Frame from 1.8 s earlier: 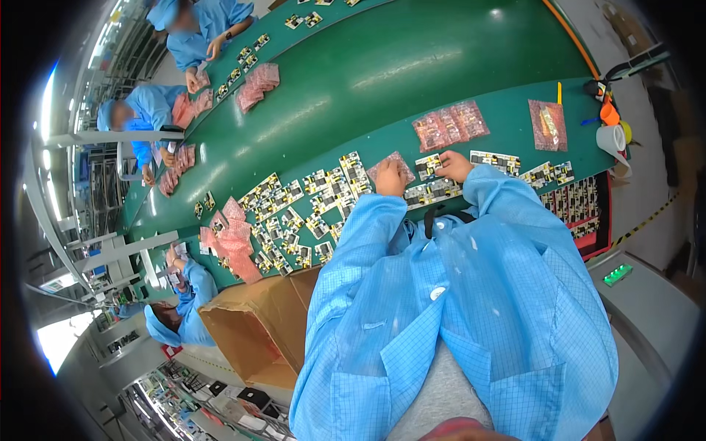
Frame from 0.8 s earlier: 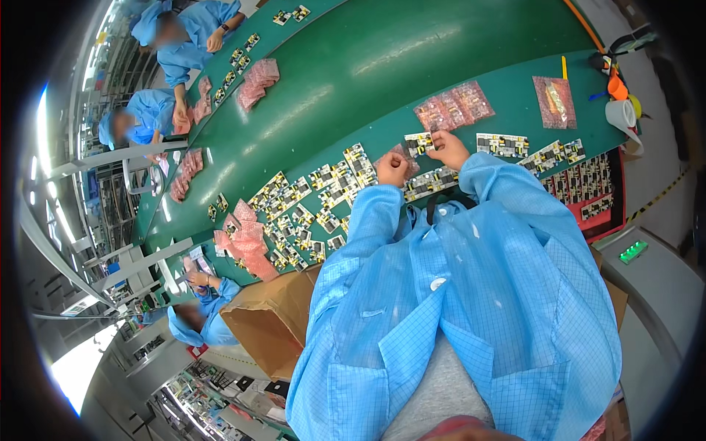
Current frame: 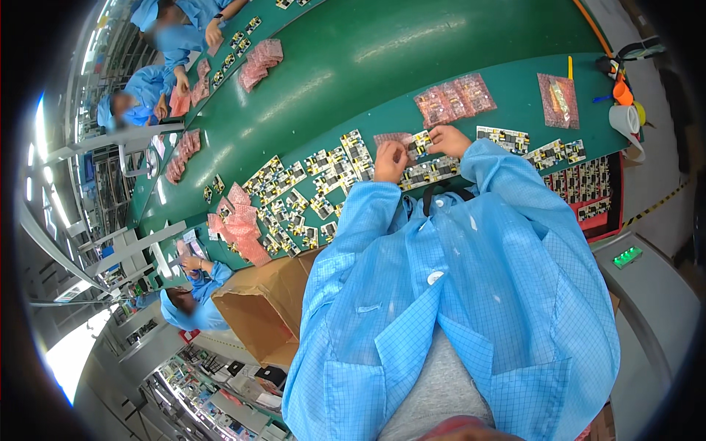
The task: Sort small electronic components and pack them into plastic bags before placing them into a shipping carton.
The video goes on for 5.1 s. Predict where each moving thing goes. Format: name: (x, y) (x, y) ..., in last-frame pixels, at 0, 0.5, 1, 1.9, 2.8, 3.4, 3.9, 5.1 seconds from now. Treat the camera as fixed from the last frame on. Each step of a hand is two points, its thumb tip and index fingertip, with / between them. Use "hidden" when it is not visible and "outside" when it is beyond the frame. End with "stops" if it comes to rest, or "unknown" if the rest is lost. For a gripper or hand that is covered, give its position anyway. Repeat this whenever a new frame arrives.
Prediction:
pink bubble bag: (393, 146) (395, 141) (391, 140) (389, 129) (376, 161) (380, 177) (384, 169) (382, 132)
small circuit board: (417, 144) (416, 138) (411, 138) (400, 132) (389, 158) (392, 171) (391, 166) (388, 133)
left hand: (406, 155)/(403, 151) (408, 150)/(406, 147) (405, 150)/(401, 147) (400, 141)/(396, 138) (387, 163)/(392, 150) (400, 174)/(390, 152) (393, 167)/(393, 151) (396, 151)/(406, 146)
right hand: (429, 150)/(428, 139) (425, 146)/(426, 133) (420, 145)/(422, 133) (415, 140)/(416, 128) (415, 156)/(405, 138) (419, 168)/(407, 149) (414, 168)/(403, 151) (408, 147)/(408, 127)

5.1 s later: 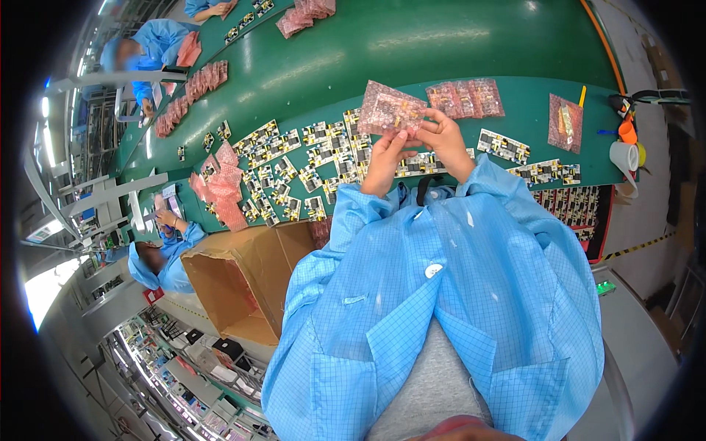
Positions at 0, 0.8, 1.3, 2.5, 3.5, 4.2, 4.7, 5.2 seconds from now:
pink bubble bag: (392, 111) (395, 110) (394, 119) (400, 131) (407, 127) (408, 115) (421, 112) (419, 113)
small circuit board: (397, 114) (399, 113) (398, 121) (400, 133) (410, 127) (412, 115) (423, 114) (423, 113)
left hand: (402, 132)/(413, 131) (402, 132)/(406, 129) (396, 141)/(398, 128) (396, 168)/(399, 139) (401, 138)/(408, 131) (402, 125)/(412, 121) (408, 123)/(416, 115) (408, 119)/(413, 110)
right hand: (415, 131)/(418, 113) (419, 127)/(422, 110) (423, 127)/(414, 116) (419, 141)/(411, 124) (431, 138)/(433, 126) (431, 122)/(436, 118) (441, 120)/(443, 124) (444, 116)/(447, 120)

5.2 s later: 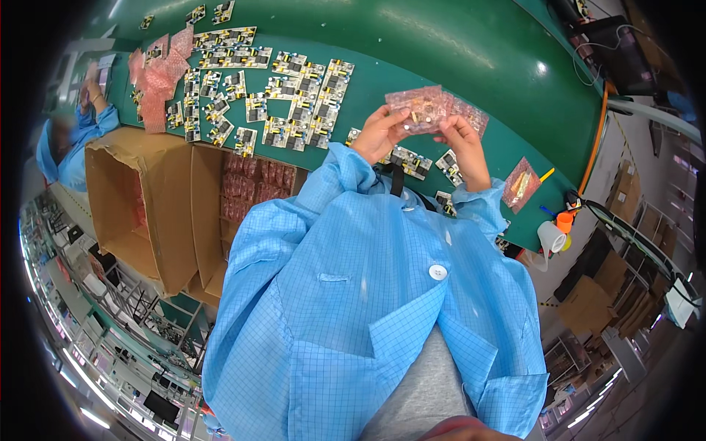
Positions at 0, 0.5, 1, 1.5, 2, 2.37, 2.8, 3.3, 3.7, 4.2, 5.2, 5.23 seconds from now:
pink bubble bag: (417, 110) (446, 112) (449, 115) hidden hidden hidden hidden hidden hidden hidden hidden hidden
small circuit board: (420, 112) (446, 112) (449, 115) hidden hidden hidden hidden hidden hidden hidden hidden hidden
bunch of pink bags with circuit boards: (462, 115) (462, 115) (457, 118) (452, 116) (455, 117) (446, 110) (450, 118) stops
pink bubble bag: hidden hidden hidden hidden hidden hidden hidden hidden (159, 83) (305, 72) (390, 111) (390, 111)
small circuit board: (405, 158) (405, 158) (405, 158) (405, 158) (405, 158) (405, 158) (405, 158) (405, 158) (405, 158) (405, 158) (394, 165) (392, 166)
small circuit board: (357, 143) (357, 143) (357, 143) (357, 143) (357, 143) (357, 143) (357, 143) (357, 143) (357, 143) (357, 143) (369, 155) (367, 157)
left hand: (402, 109)/(411, 102) (435, 115)/(426, 115) (451, 124)/(425, 97) (440, 120)/(415, 97) (436, 127)/(429, 109) (331, 105)/(330, 103) (212, 123)/(207, 121) (186, 98)/(179, 93) (166, 86)/(167, 82) (301, 92)/(298, 81) (361, 167)/(373, 146) (361, 168)/(372, 148)
right hand: (439, 129)/(439, 133) (471, 114)/(471, 110) (466, 128)/(478, 130) (456, 146)/(479, 140) (466, 129)/(474, 121) (443, 123)/(461, 116) (376, 149)/(387, 129) (430, 220)/(447, 207) (425, 217)/(446, 206) (404, 187)/(430, 171) (410, 186)/(418, 164) (409, 187)/(417, 165)

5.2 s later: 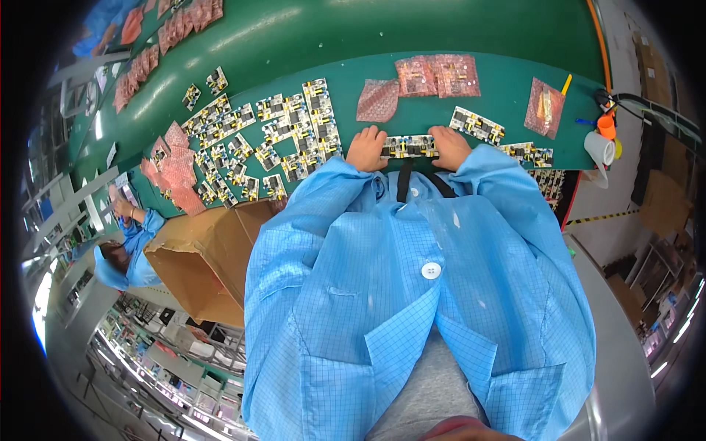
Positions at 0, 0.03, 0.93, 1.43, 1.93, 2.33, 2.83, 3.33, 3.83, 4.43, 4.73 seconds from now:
pink bubble bag: (377, 100) (377, 100) (377, 100) (377, 100) (377, 100) (377, 100) (377, 100) (368, 112) stops
small circuit board: (410, 147) (410, 148) (405, 143) (395, 150) (405, 155) (402, 161) (420, 145) (412, 115) (410, 119) (401, 106) (394, 108)
small circuit board: (385, 147) (384, 149) (382, 148) (377, 154) (385, 157) (387, 162) (382, 159) stops
small circuit board: (435, 146) (434, 147) (435, 159) (438, 171) (438, 171) (438, 171) (438, 171) (438, 171) (438, 171) (438, 171) hidden
left hand: (383, 161)/(384, 138) (384, 163)/(384, 140) (386, 157)/(381, 137) (384, 164)/(383, 141) (385, 164)/(388, 145) (392, 165)/(391, 145) (395, 147)/(391, 133) (379, 134)/(376, 124) (376, 115)/(372, 110) stops
right hand: (437, 158)/(433, 135) (437, 159)/(433, 135) (428, 162)/(434, 142) (409, 155)/(403, 140) (411, 162)/(407, 145) (404, 166)/(405, 147) (409, 140)/(422, 130) (414, 100)/(420, 104) (415, 116)/(418, 112) (411, 112)/(414, 105) (404, 115)/(407, 108)

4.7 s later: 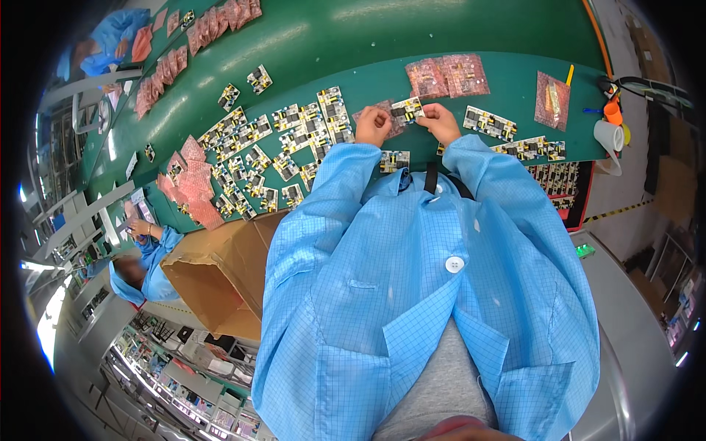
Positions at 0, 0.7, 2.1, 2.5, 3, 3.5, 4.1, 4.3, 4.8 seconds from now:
pink bubble bag: (379, 119) (383, 119) (392, 122) (396, 124) (400, 119) (401, 119) (398, 119) (395, 103) (389, 81)
small circuit board: (407, 111) (402, 118) (404, 121) (408, 126) (409, 121) (406, 121) (402, 120) (396, 103) (390, 83)
left hand: (391, 121)/(388, 119) (395, 123)/(393, 120) (397, 125)/(395, 121) (405, 133)/(403, 130) (406, 132)/(404, 129) (409, 130)/(408, 124) (394, 112)/(387, 103) (386, 98)/(384, 92) (381, 119)/(376, 113)
right hand: (417, 117)/(420, 111) (413, 125)/(415, 120) (411, 130)/(414, 123) (413, 132)/(417, 130) (414, 131)/(418, 128) (413, 130)/(415, 126) (416, 126)/(412, 118) (422, 115)/(420, 104) (447, 160)/(456, 133)

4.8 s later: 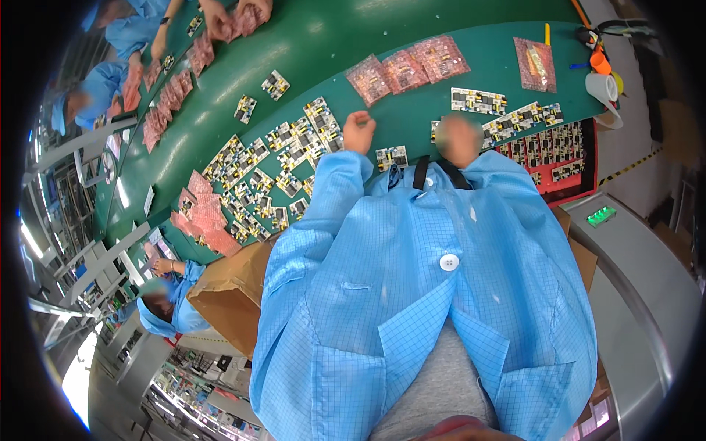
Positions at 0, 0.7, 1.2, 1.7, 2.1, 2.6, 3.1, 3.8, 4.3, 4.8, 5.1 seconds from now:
small circuit board: (437, 131) (448, 126) (455, 130) (468, 147) (465, 133) (439, 129) (430, 131) (428, 130) (435, 129) (453, 131) (462, 124)
pink bubble bag: hidden hidden hidden (180, 210) (200, 194) (200, 163) (387, 121) (371, 124) (386, 111) (412, 121) (419, 120)
pink bubble bag: hidden (199, 183) (199, 183) (199, 183) (196, 183) (201, 159) (381, 124) (365, 128) stops
left hand: (371, 121)/(365, 115) (260, 208)/(252, 208) (223, 212)/(219, 212) (198, 208)/(197, 213) (218, 194)/(200, 192) (221, 176)/(216, 175) (391, 144)/(383, 127) (384, 132)/(377, 121) (397, 124)/(395, 120) (408, 141)/(417, 129) (419, 134)/(428, 123)
right hand: (444, 148)/(446, 118) (441, 135)/(447, 117) (454, 137)/(456, 126) (469, 148)/(474, 140) (469, 136)/(474, 127) (441, 129)/(448, 119) (439, 133)/(441, 127) (440, 138)/(441, 129) (444, 137)/(447, 129) (460, 142)/(464, 134) (466, 138)/(473, 130)

